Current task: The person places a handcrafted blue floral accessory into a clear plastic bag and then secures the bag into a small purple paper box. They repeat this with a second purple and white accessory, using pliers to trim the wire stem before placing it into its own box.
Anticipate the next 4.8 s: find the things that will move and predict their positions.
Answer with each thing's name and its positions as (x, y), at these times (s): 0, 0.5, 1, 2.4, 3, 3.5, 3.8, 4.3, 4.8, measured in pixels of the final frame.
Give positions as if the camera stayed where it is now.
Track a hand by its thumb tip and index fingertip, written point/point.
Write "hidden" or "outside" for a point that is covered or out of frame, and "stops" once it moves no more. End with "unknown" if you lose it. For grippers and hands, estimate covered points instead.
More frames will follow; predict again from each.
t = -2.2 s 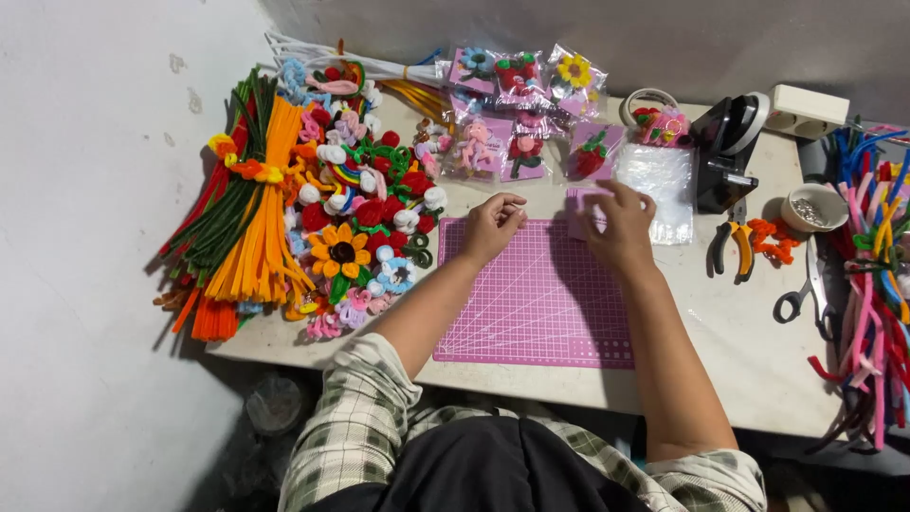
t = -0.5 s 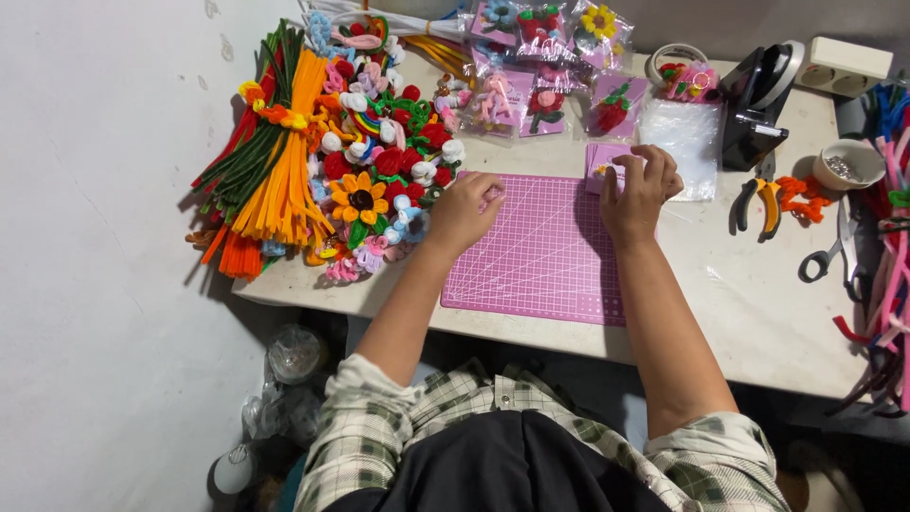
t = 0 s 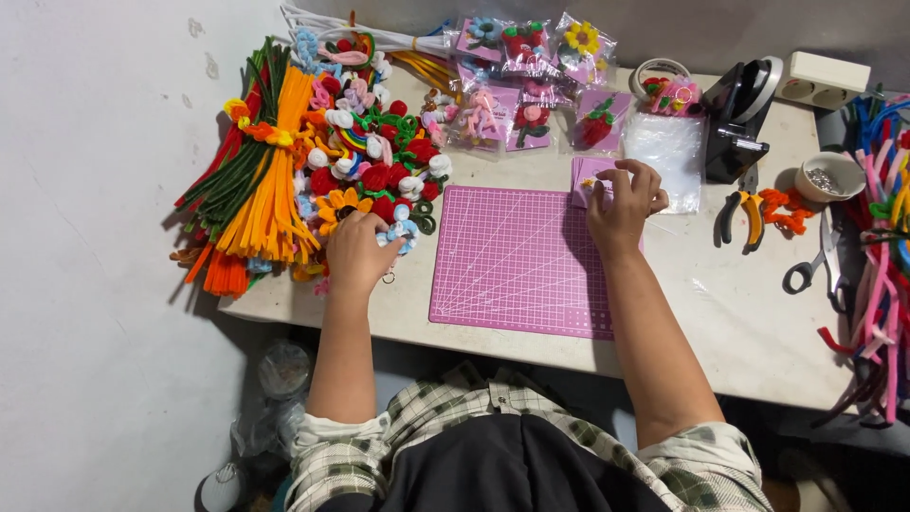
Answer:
light blue pipe-cleaner accessory: (400, 230) (499, 181) (525, 191) (532, 208) (525, 195) stops
left hand: (401, 242)/(386, 232) (501, 183)/(492, 173) (526, 193)/(521, 178) (529, 187)/(524, 179) (525, 186)/(522, 184) (525, 178)/(519, 179) (517, 172)/(514, 177) (530, 193)/(526, 182) (534, 206)/(522, 164)
right hand: (601, 183)/(602, 178) (608, 175)/(607, 173) (596, 178)/(593, 168) (547, 178)/(548, 187) (544, 183)/(550, 184) (533, 188)/(535, 195) (543, 184)/(533, 191) (540, 189)/(547, 190) (533, 188)/(538, 187)

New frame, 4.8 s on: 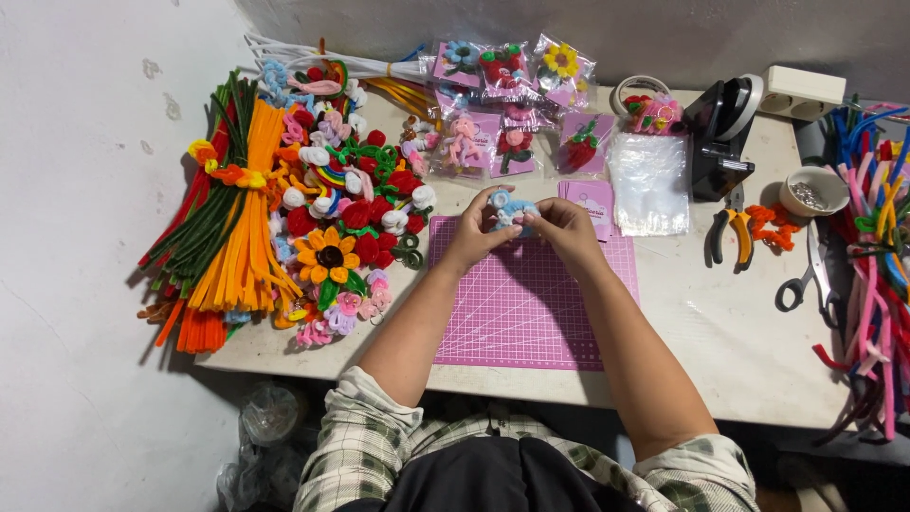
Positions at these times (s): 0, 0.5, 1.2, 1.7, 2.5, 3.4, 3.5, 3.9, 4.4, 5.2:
light blue pipe-cleaner accessory: (513, 215) (511, 223) (518, 232) (518, 230) (518, 231) (515, 242) (515, 240) (517, 227) (515, 226) (522, 230)
left hand: (525, 235)/(510, 192) (515, 212)/(504, 207) (522, 216)/(517, 199) (524, 222)/(517, 207) (519, 219)/(516, 209) (516, 221)/(516, 215) (516, 219)/(517, 213) (519, 215)/(517, 201) (510, 210)/(509, 202) (520, 221)/(516, 208)

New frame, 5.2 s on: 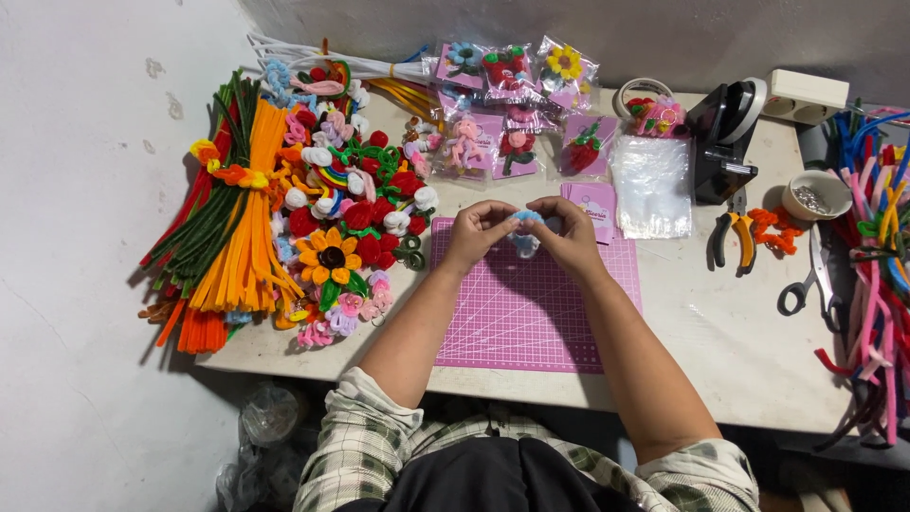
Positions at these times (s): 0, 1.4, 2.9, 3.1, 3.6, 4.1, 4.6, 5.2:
light blue pipe-cleaner accessory: (525, 232) (525, 229) (535, 207) (539, 206) (527, 217) (526, 214) (519, 228) (518, 233)
left hand: (523, 223)/(519, 209) (524, 218)/(518, 202) (525, 228)/(517, 212) (521, 223)/(518, 224) (522, 224)/(519, 224) (526, 225)/(518, 214) (526, 222)/(518, 210) (503, 202)/(508, 217)
right hand: (521, 222)/(525, 206) (530, 214)/(536, 214) (539, 207)/(539, 214) (543, 201)/(544, 207) (541, 222)/(525, 218) (541, 207)/(541, 190) (544, 206)/(536, 213) (527, 216)/(528, 221)

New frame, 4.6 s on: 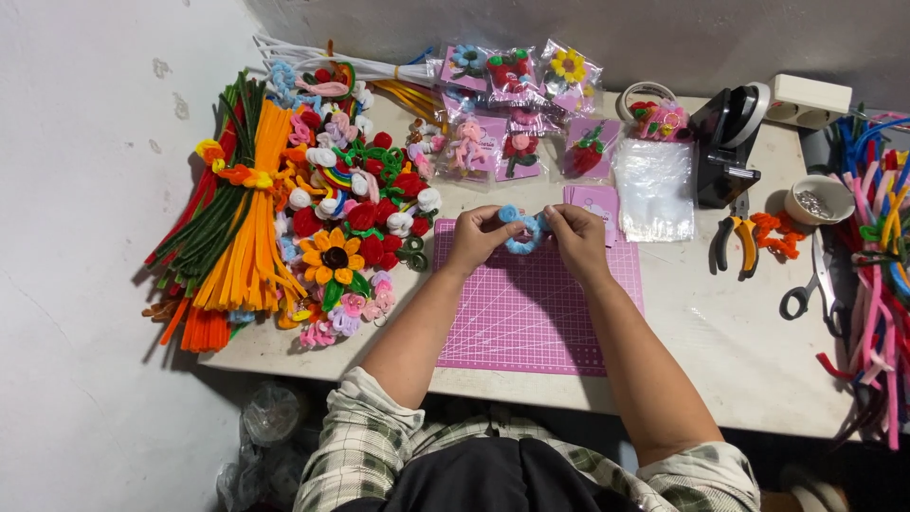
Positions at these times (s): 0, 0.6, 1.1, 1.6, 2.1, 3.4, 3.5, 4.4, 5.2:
light blue pipe-cleaner accessory: (522, 230) (521, 235) (528, 233) (523, 232) (520, 236) (527, 213) stops
left hand: (529, 224)/(521, 212) (506, 204)/(510, 219) (529, 232)/(522, 215) (527, 228)/(518, 215) (502, 206)/(503, 227) (519, 217)/(507, 189) (517, 216)/(506, 190) (516, 213)/(514, 209) (525, 222)/(518, 206)
right hand: (547, 208)/(539, 215) (530, 218)/(531, 223) (526, 226)/(533, 217) (536, 215)/(536, 215) (540, 214)/(537, 220) (527, 230)/(535, 212) (538, 215)/(537, 206) stops

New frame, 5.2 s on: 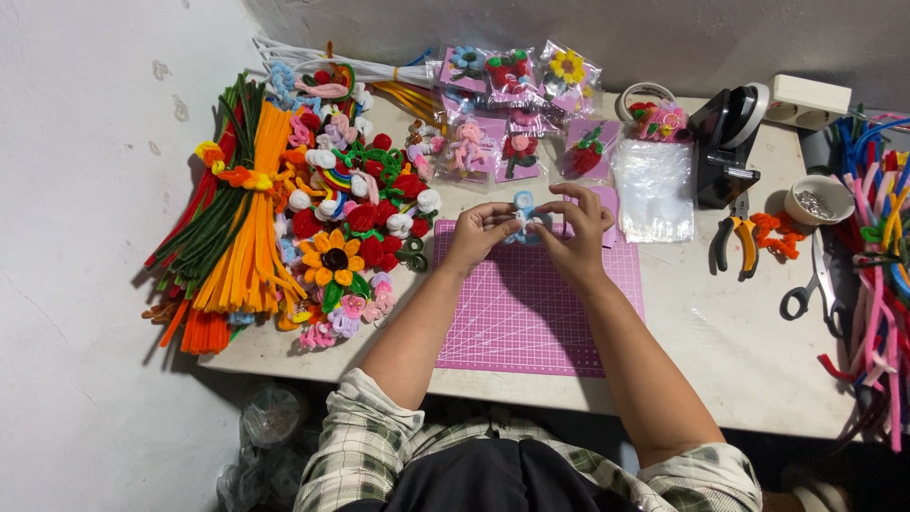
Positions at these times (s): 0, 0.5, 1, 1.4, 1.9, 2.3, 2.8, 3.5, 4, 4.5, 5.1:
light blue pipe-cleaner accessory: (523, 219) (523, 224) (522, 232) (519, 218) (519, 219) (517, 218) (518, 219) (509, 209) (512, 205) (510, 204) (495, 188)
orange and black pliers: (735, 230) (735, 230) (735, 230) (735, 230) (735, 230) (735, 230) (735, 230) (735, 230) (739, 234) (778, 222) (680, 182)
left hand: (525, 223)/(518, 208) (521, 219)/(516, 209) (522, 224)/(523, 218) (520, 220)/(514, 204) (524, 224)/(517, 209) (523, 219)/(517, 207) (527, 227)/(518, 210) (513, 220)/(498, 204) (507, 215)/(510, 203) (512, 218)/(509, 205) (492, 196)/(491, 192)
right hand: (533, 219)/(539, 212) (535, 218)/(533, 220) (532, 226)/(531, 230) (532, 219)/(537, 213) (528, 221)/(532, 223) (530, 222)/(530, 223) (535, 222)/(534, 221) (734, 215)/(784, 213) (726, 247)/(760, 252) (768, 248)/(756, 236) (679, 185)/(660, 203)

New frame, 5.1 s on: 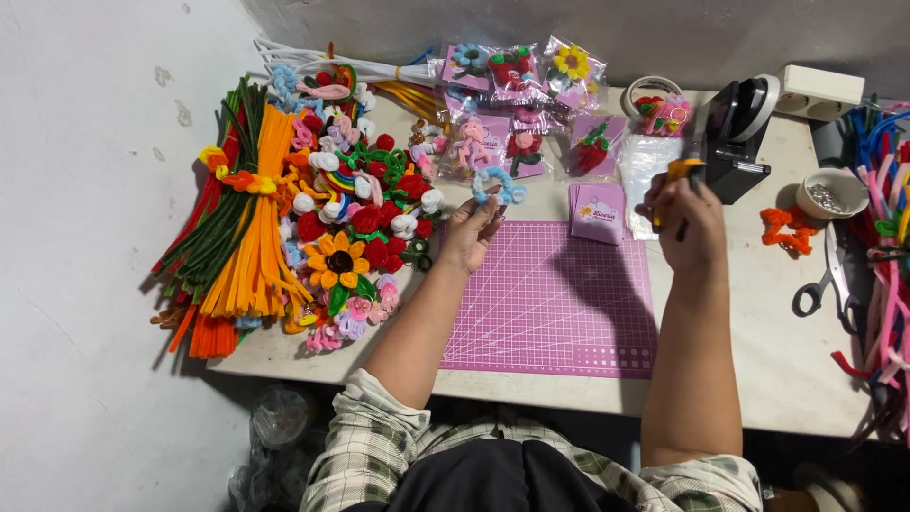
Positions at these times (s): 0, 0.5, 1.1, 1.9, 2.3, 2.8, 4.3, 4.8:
orange and black pliers: (682, 181) (563, 204) (548, 212) stops
right hand: (683, 182)/(663, 201) (572, 224)/(571, 218) (555, 231)/(558, 217) (556, 233)/(559, 221) (558, 230)/(562, 218) (558, 231)/(563, 220) (562, 231)/(567, 221) (566, 232)/(571, 223)

